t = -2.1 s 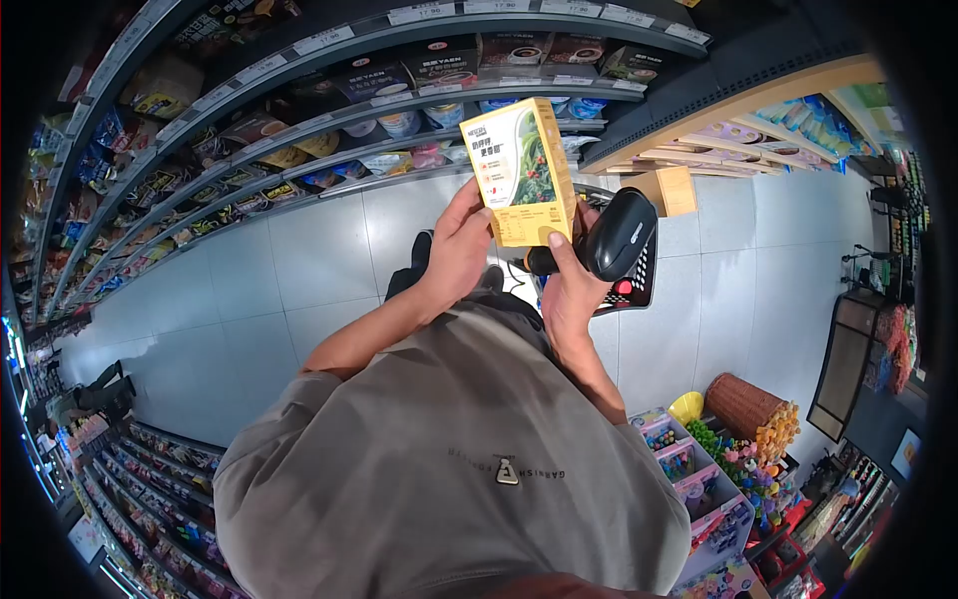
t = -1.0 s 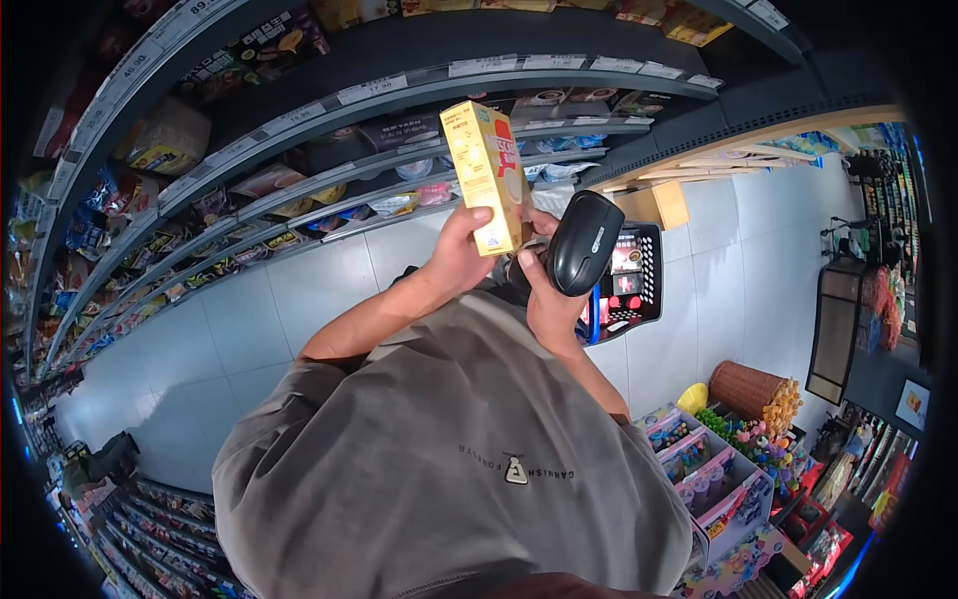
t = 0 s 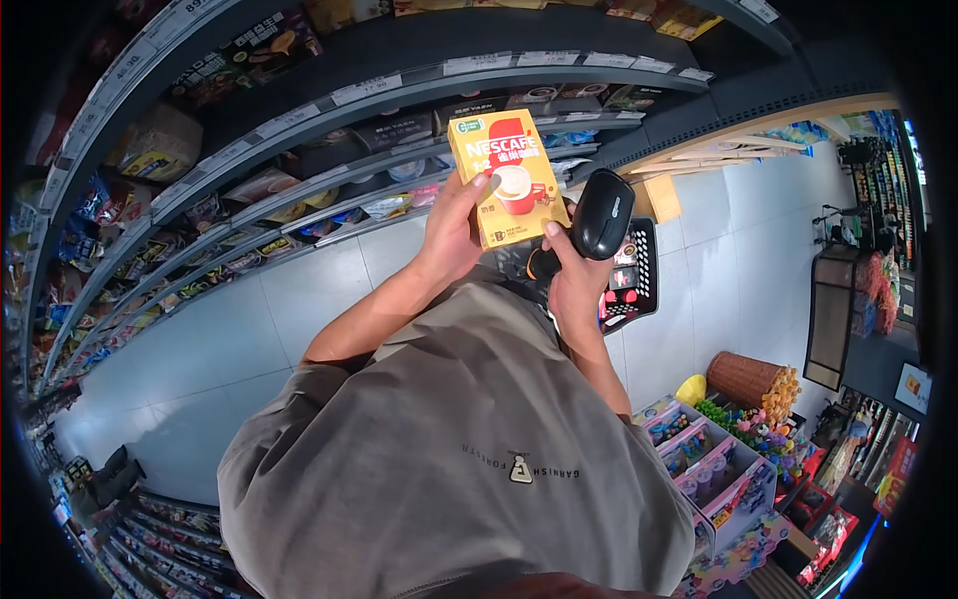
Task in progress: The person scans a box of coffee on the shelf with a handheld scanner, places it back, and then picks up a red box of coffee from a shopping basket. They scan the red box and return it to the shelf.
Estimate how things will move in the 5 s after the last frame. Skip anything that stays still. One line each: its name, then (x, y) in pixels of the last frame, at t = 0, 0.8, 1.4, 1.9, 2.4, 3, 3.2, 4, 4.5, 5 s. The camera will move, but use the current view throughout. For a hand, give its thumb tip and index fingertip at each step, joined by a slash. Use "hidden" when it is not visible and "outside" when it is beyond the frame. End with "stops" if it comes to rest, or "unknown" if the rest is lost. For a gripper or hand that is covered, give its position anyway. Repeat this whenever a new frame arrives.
yellow Nescafe coffee box: (507, 177) (523, 200) (545, 214) (550, 218) (549, 221) (527, 211) (524, 205) (472, 193) (440, 66) hidden
black handheld barcode scanner: (599, 217) (573, 294) (587, 307) (639, 285) (630, 269) (612, 265) (613, 257) (579, 233) (589, 203) (601, 205)
left hand: (480, 171)/(504, 161) (504, 191)/(520, 185) (524, 205)/(539, 197) (535, 216)/(540, 202) (533, 221)/(536, 200) (500, 207)/(513, 188) (508, 221)/(506, 186) (446, 221)/(443, 186) (402, 88)/(373, 23) unknown
right hand: (551, 224)/(573, 204) (541, 320)/(551, 295) (557, 333)/(567, 313) (602, 300)/(617, 268) (601, 275)/(608, 251) (575, 275)/(594, 249) (573, 265)/(591, 241) (523, 237)/(549, 220) (539, 220)/(562, 190) (561, 223)/(572, 202)

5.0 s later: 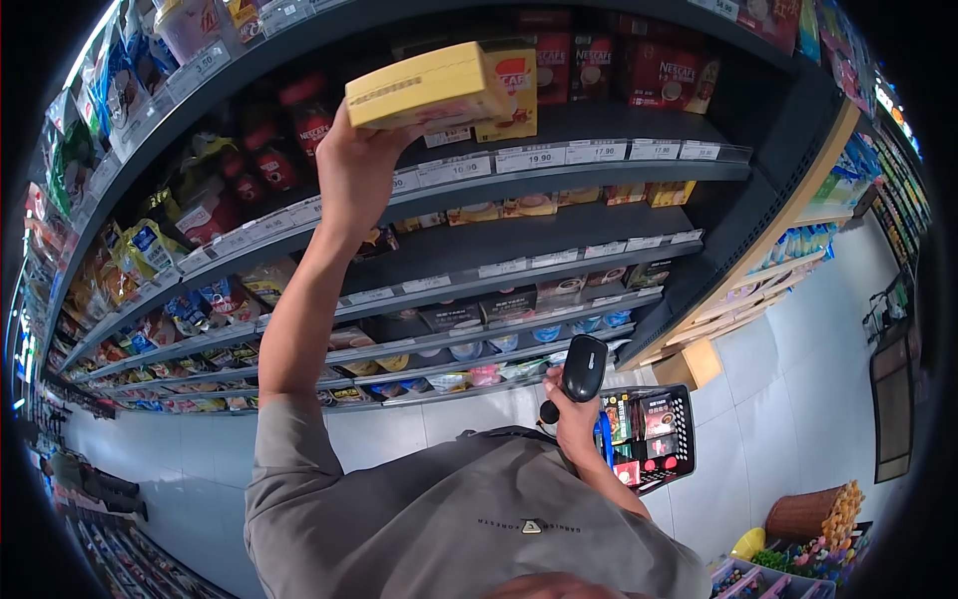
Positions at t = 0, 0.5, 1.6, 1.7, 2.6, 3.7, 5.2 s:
yellow Nescafe coffee box: (427, 93) (490, 95) (512, 105) stops
black handheld barcode scanner: (581, 370) (589, 370) (594, 377) (593, 377) (590, 377) (593, 378) (599, 381)
left hand: (411, 121)/(393, 89) (464, 113)/(453, 83) (492, 124)/(475, 105) (497, 123)/(477, 106) (499, 128)/(483, 112) (449, 80)/(445, 71) (492, 39)/(482, 34)

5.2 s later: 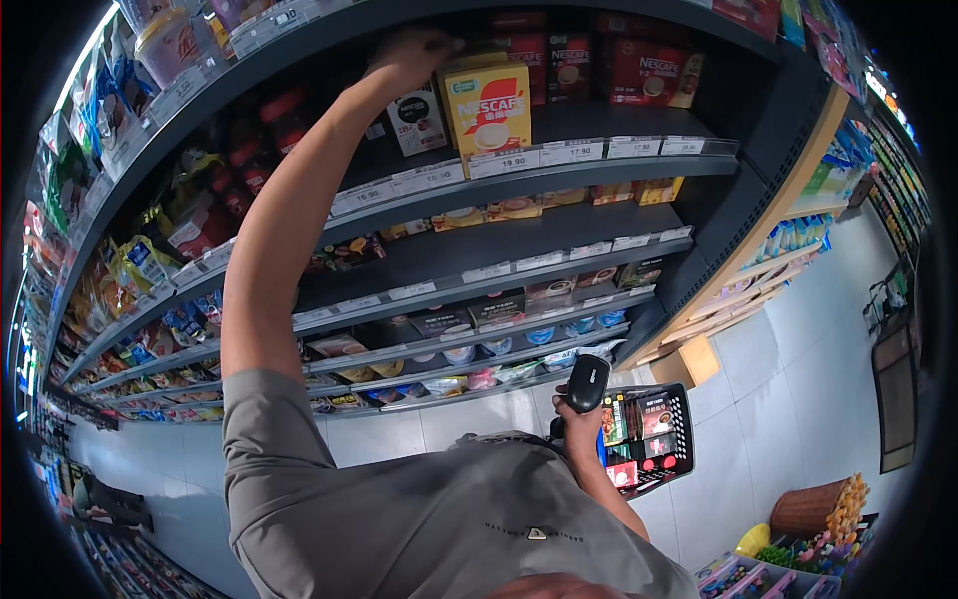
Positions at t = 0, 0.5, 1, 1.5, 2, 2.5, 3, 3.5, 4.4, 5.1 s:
left hand: (459, 45)/(451, 41) (449, 61)/(452, 50) (455, 64)/(453, 49) (457, 67)/(454, 50) (467, 63)/(457, 54) (451, 44)/(451, 42) (448, 54)/(452, 45) (444, 56)/(449, 46) (453, 58)/(454, 47) (461, 53)/(455, 50)

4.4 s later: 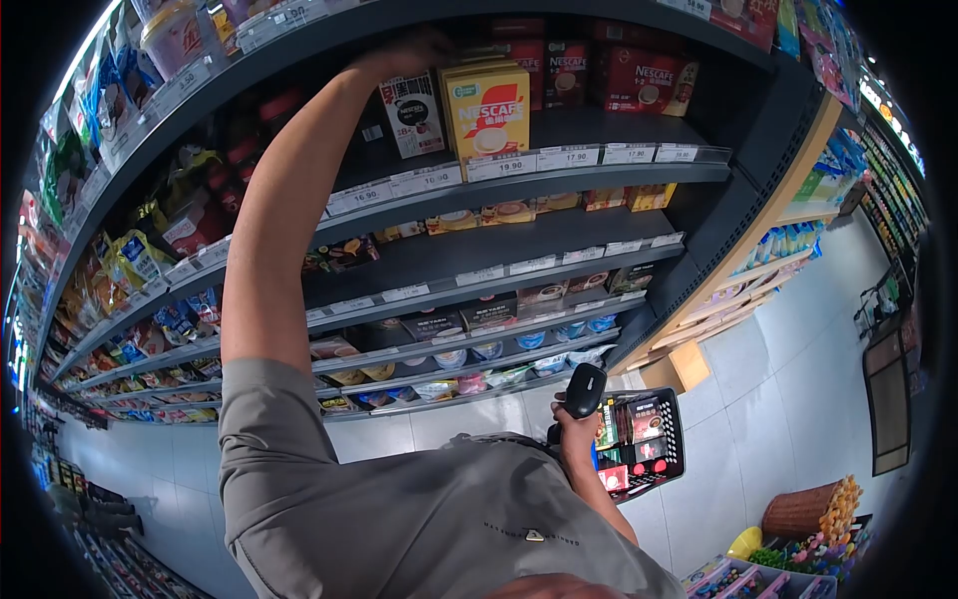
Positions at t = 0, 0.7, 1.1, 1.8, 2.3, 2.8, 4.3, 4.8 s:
black handheld barcode scanner: (584, 392) (584, 392) (582, 392) (576, 395) (563, 405) (557, 444) (647, 469) (652, 506)
left hand: (454, 62)/(455, 51) (462, 57)/(456, 54) (464, 57)/(455, 50) (454, 37)/(441, 32) (440, 248)/(448, 236) (492, 399)/(492, 402) (586, 437)/(597, 431) (620, 479)/(619, 455)
right hand: (554, 407)/(561, 396) (554, 408)/(561, 397) (552, 408)/(560, 397) (548, 410)/(555, 400) (536, 417)/(545, 410) (526, 445)/(541, 443) (638, 477)/(639, 477) (640, 509)/(640, 509)

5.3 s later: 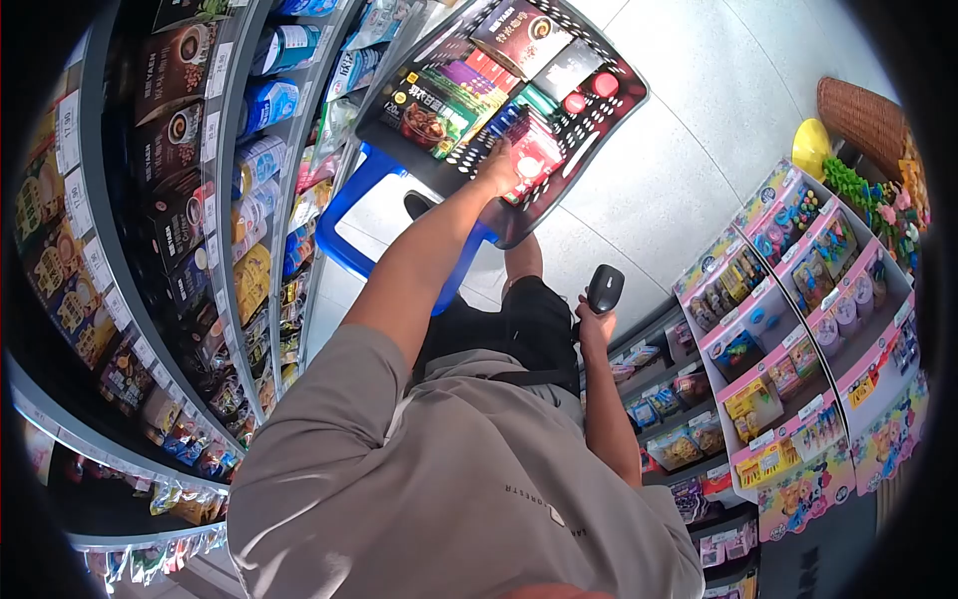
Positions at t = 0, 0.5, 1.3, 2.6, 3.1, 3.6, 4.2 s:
black handheld barcode scanner: (603, 291) (603, 284) (662, 247) (247, 431) (339, 291) (383, 272) (407, 241)
red Nescafe coffee box: (531, 156) (531, 159) (545, 167) (187, 388) (206, 363) (234, 369) (256, 372)
left hand: (519, 176)/(500, 137) (518, 169)/(504, 142) (525, 161)/(533, 147) (229, 431)/(195, 392) (224, 381)/(209, 365) (243, 389)/(232, 365) (267, 394)/(251, 366)
right hand: (581, 307)/(587, 292) (581, 298)/(585, 292) (631, 249)/(633, 238) (237, 426)/(232, 403) (347, 320)/(349, 292) (405, 286)/(401, 277) (432, 263)/(424, 247)

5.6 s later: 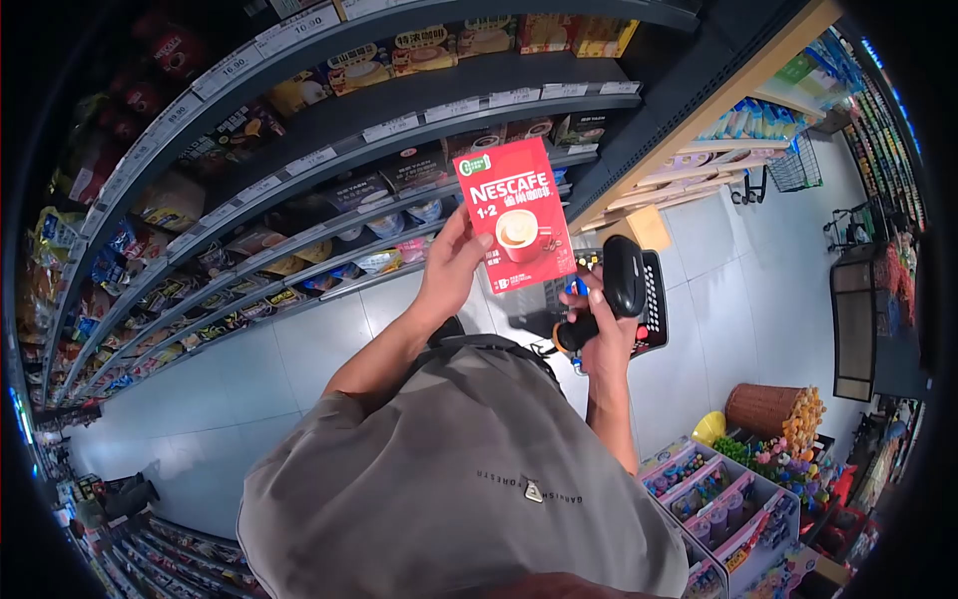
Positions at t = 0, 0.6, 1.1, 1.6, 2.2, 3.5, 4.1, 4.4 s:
black handheld barcode scanner: (620, 282) (551, 235) (578, 214) (586, 218) (564, 221) (559, 210) (574, 212) (580, 215)
red Nescafe coffee box: (515, 214) (475, 200) (499, 185) (497, 177) (484, 181) stops
left hand: (487, 237)/(481, 197) (441, 217)/(437, 186) (482, 220)/(457, 174) (511, 217)/(475, 171) (518, 220)/(462, 176) (457, 229)/(479, 190) (476, 221)/(466, 192) (475, 218)/(476, 193)
right hand: (590, 291)/(599, 266) (511, 244)/(528, 228) (542, 223)/(555, 207) (527, 234)/(555, 213) (506, 243)/(535, 219) (522, 227)/(532, 214) (530, 230)/(550, 202) (530, 233)/(553, 205)

